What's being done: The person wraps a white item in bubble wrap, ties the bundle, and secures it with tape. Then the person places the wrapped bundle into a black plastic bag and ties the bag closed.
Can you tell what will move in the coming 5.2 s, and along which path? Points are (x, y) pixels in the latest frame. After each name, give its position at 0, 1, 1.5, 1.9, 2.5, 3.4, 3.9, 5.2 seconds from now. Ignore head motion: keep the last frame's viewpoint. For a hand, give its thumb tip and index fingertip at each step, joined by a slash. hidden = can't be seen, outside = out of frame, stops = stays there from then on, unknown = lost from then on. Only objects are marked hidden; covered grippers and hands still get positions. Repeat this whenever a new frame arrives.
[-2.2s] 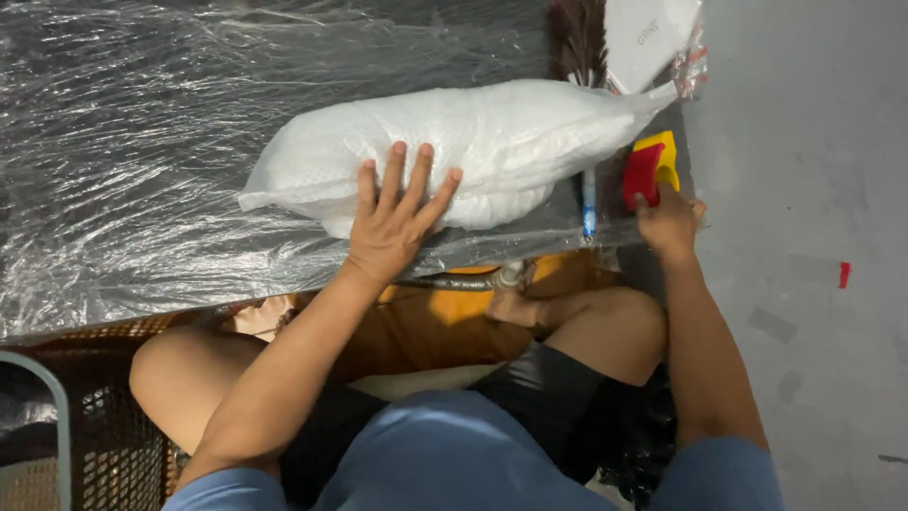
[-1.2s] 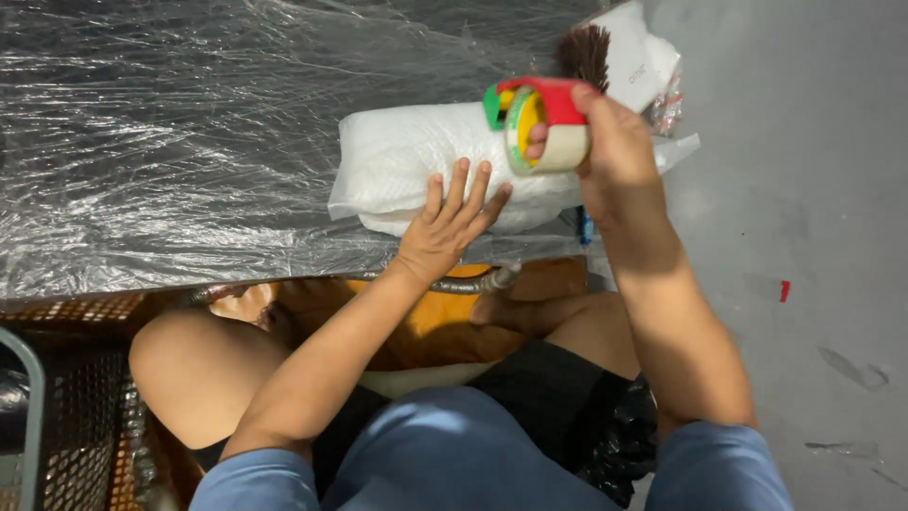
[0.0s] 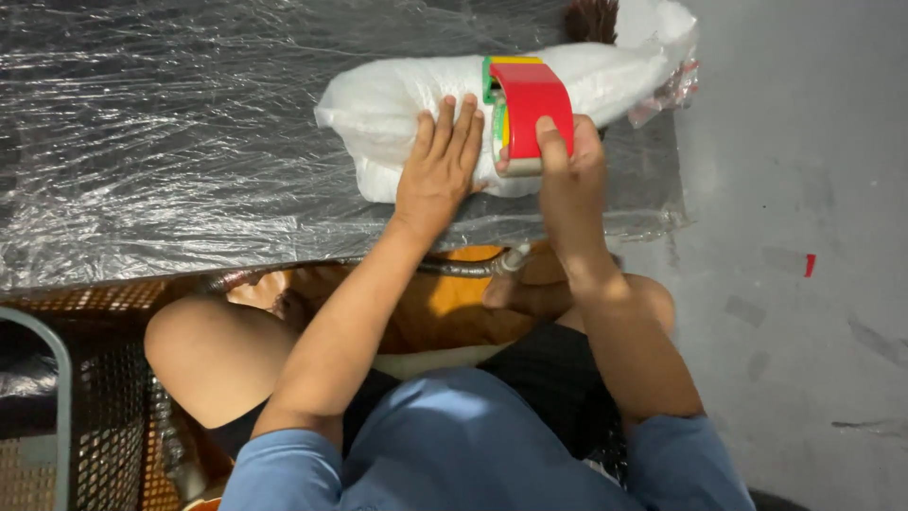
white plastic-wrapped bundle: (480, 121) (487, 124) (499, 163) (496, 179) (500, 181) (497, 131) (493, 117) (496, 122)
red and yellow tape dispenser: (528, 114) (507, 251) (504, 280) (502, 286) (509, 283) (664, 199) (643, 158) (647, 165)
left hand: (484, 183)/(480, 115) (482, 188)/(481, 117) (469, 219)/(513, 209) (478, 233)/(510, 225) (480, 237)/(508, 227) (446, 178)/(515, 162) (474, 165)/(511, 136) (492, 188)/(510, 141)
right hand: (545, 115)/(535, 126) (513, 285)/(511, 282) (504, 307)/(498, 314) (509, 310)/(504, 320) (509, 291)/(500, 302) (653, 218)/(656, 221) (627, 180)/(653, 168) (498, 52)/(490, 60)

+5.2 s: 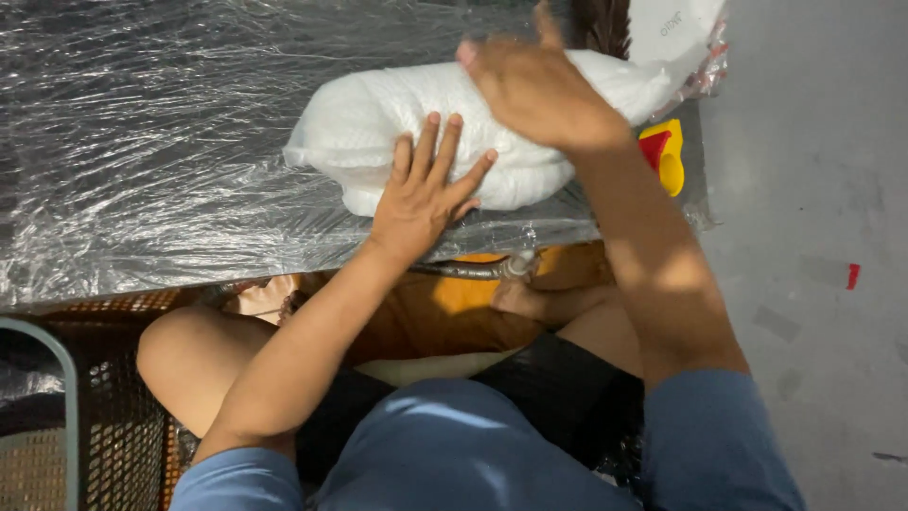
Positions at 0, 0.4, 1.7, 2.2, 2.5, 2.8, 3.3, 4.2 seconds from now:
white plastic-wrapped bundle: (475, 131) (476, 135) (473, 134) (480, 124) (481, 138) (460, 112) (411, 137) (441, 143)
black plastic bag: hidden hidden hidden hidden hidden hidden (664, 409) (799, 290)
left hand: (480, 197)/(491, 150) (480, 197)/(491, 159) (479, 200)/(458, 114) (482, 199)/(461, 108) (453, 97)/(412, 44) (440, 94)/(369, 50) (419, 128)/(329, 125) (384, 123)/(373, 99)

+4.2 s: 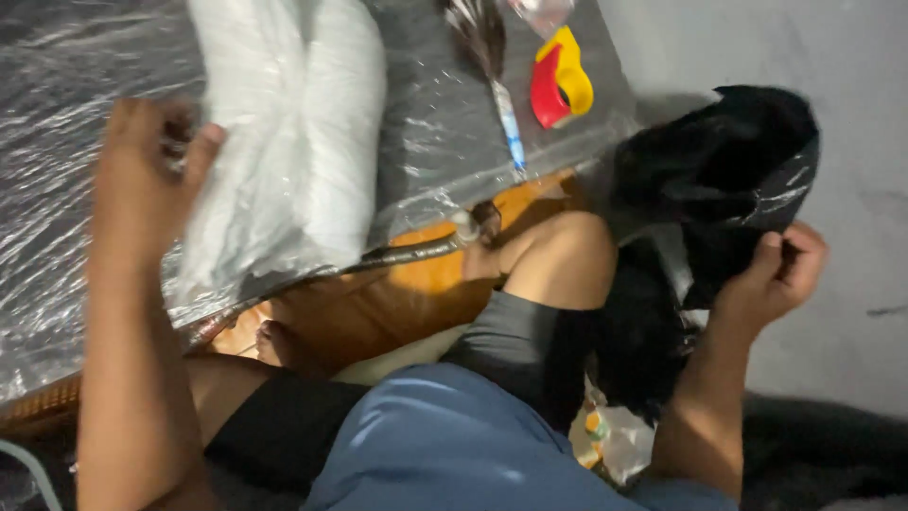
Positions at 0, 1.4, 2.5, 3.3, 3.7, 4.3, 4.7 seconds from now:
white plastic-wrapped bundle: (291, 135) (225, 251) (334, 169) (372, 290) (312, 276) (175, 306) (167, 312)
black plastic bag: (724, 170) (260, 72) (42, 82) (159, 72) (133, 69) (26, 167) outside
left hand: (214, 134)/(193, 113) (72, 120)/outside outside (252, 125)/(229, 102) (273, 171)/(251, 153) (172, 249)/(153, 240) (108, 223)/(106, 222)
right hand: (774, 237)/(777, 238) (486, 118)/outside (429, 205)/(441, 162) (447, 226)/(458, 211) (369, 233)/(428, 177) (259, 254)/(307, 193) (217, 206)/(221, 129)

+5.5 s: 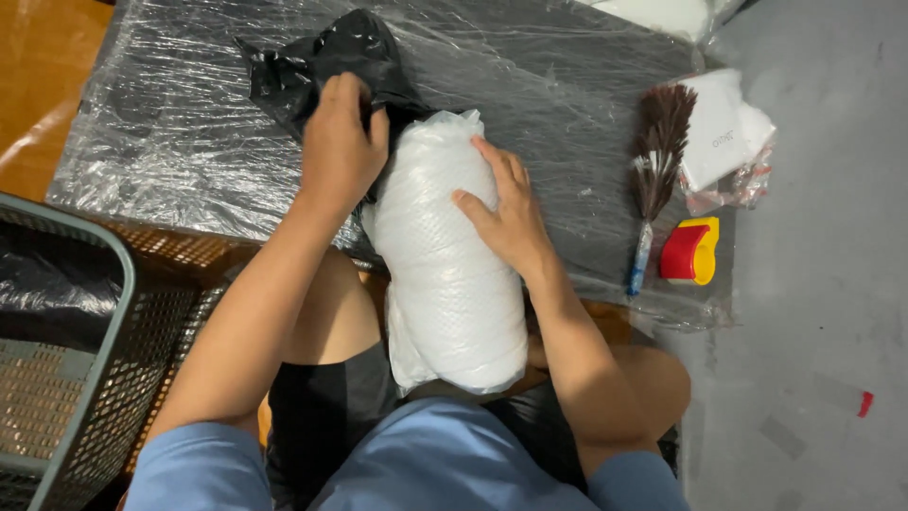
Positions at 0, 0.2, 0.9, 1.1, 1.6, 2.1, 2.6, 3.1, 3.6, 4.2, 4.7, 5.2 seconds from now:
white plastic-wrapped bundle: (447, 255) (450, 255) (440, 255) (440, 262) (444, 270) (445, 262) (442, 273) (450, 271) (443, 283) (437, 277) (421, 278) (419, 277)
black plastic bag: (326, 71) (331, 64) (319, 63) (319, 69) (337, 81) (326, 81) (343, 92) (363, 106) (371, 125) (411, 93) stops
left hand: (376, 113)/(363, 112) (417, 116)/(382, 104) (396, 105)/(373, 103) (427, 109)/(409, 104) (430, 151)/(438, 154) (388, 163)/(400, 150) (432, 158)/(436, 162) (407, 195)/(396, 198) (425, 248)/(394, 227) (382, 253)/(358, 234) (400, 232)/(342, 228) (399, 220)/(342, 224)
right hand: (459, 193)/(474, 140) (455, 195)/(471, 141) (439, 203)/(453, 143) (428, 214)/(435, 150) (430, 216)/(446, 155) (423, 199)/(450, 121) (423, 229)/(458, 129) (424, 197)/(452, 144) (455, 186)/(460, 147) (425, 206)/(463, 159) (456, 146)/(451, 136) (461, 142)/(460, 145)

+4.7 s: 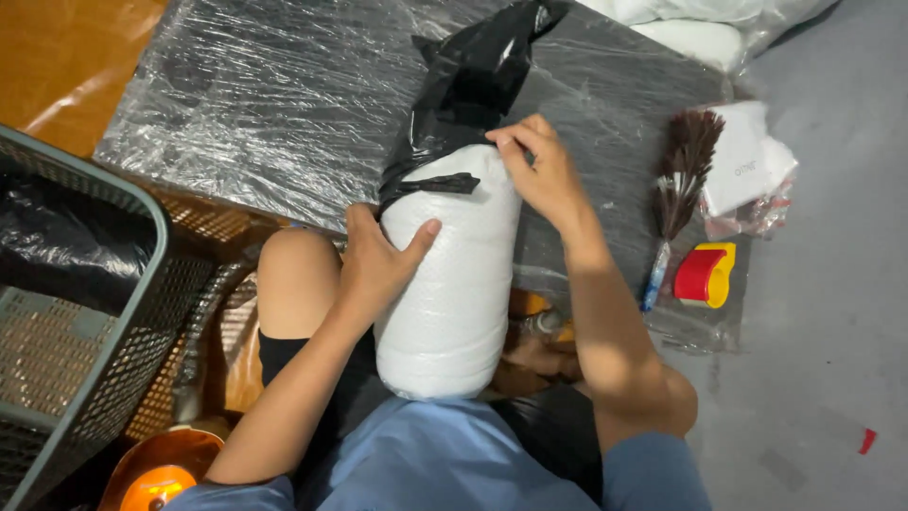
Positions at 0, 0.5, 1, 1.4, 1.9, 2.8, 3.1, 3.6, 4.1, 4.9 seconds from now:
white plastic-wrapped bundle: (448, 270) (448, 267) (445, 269) (449, 272) (450, 275) (461, 282) (459, 285) (469, 294) (500, 329) (509, 328)
black plastic bag: (465, 92) (469, 89) (490, 91) (492, 93) (500, 104) (509, 116) (521, 130) (487, 121) (528, 168) (540, 183)
left hand: (437, 222)/(377, 214) (437, 210)/(378, 209) (440, 203)/(381, 202) (447, 204)/(390, 203) (463, 215)/(409, 183) (473, 217)/(428, 208) (468, 214)/(422, 211) (418, 204)/(394, 208) (445, 234)/(426, 245) (444, 256)/(438, 274)
right hand: (496, 145)/(493, 135) (503, 141)/(501, 145) (495, 170)/(502, 144) (488, 158)/(483, 158) (494, 173)/(484, 155) (542, 198)/(540, 198) (523, 235)/(524, 229) (544, 222)/(554, 188) (564, 259)/(572, 255) (588, 273)/(586, 272)

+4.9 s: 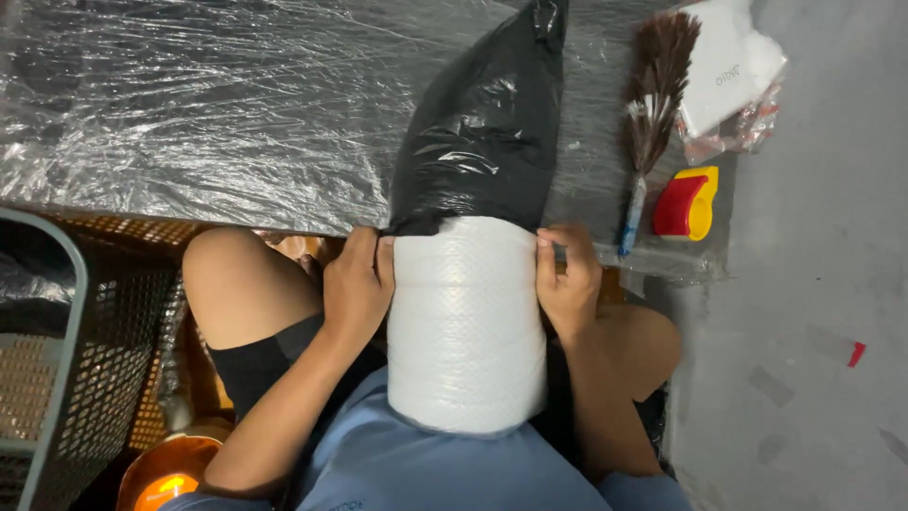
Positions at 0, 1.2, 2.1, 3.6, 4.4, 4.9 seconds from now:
white plastic-wrapped bundle: (465, 305) (464, 314) (470, 336) (490, 301) (485, 291) (485, 291)
black plastic bag: (482, 135) (484, 150) (494, 179) (473, 145) (472, 125) (478, 131)
left hand: (384, 238)/(382, 258) (348, 227)/(358, 200) (450, 254)/(399, 226) (482, 283)/(396, 205) (465, 239)/(387, 188) (477, 238)/(399, 185)
right hand: (546, 232)/(543, 232) (563, 209)/(567, 200) (545, 225)/(541, 225) (545, 253)/(558, 223) (514, 219)/(525, 205) (524, 218)/(537, 224)

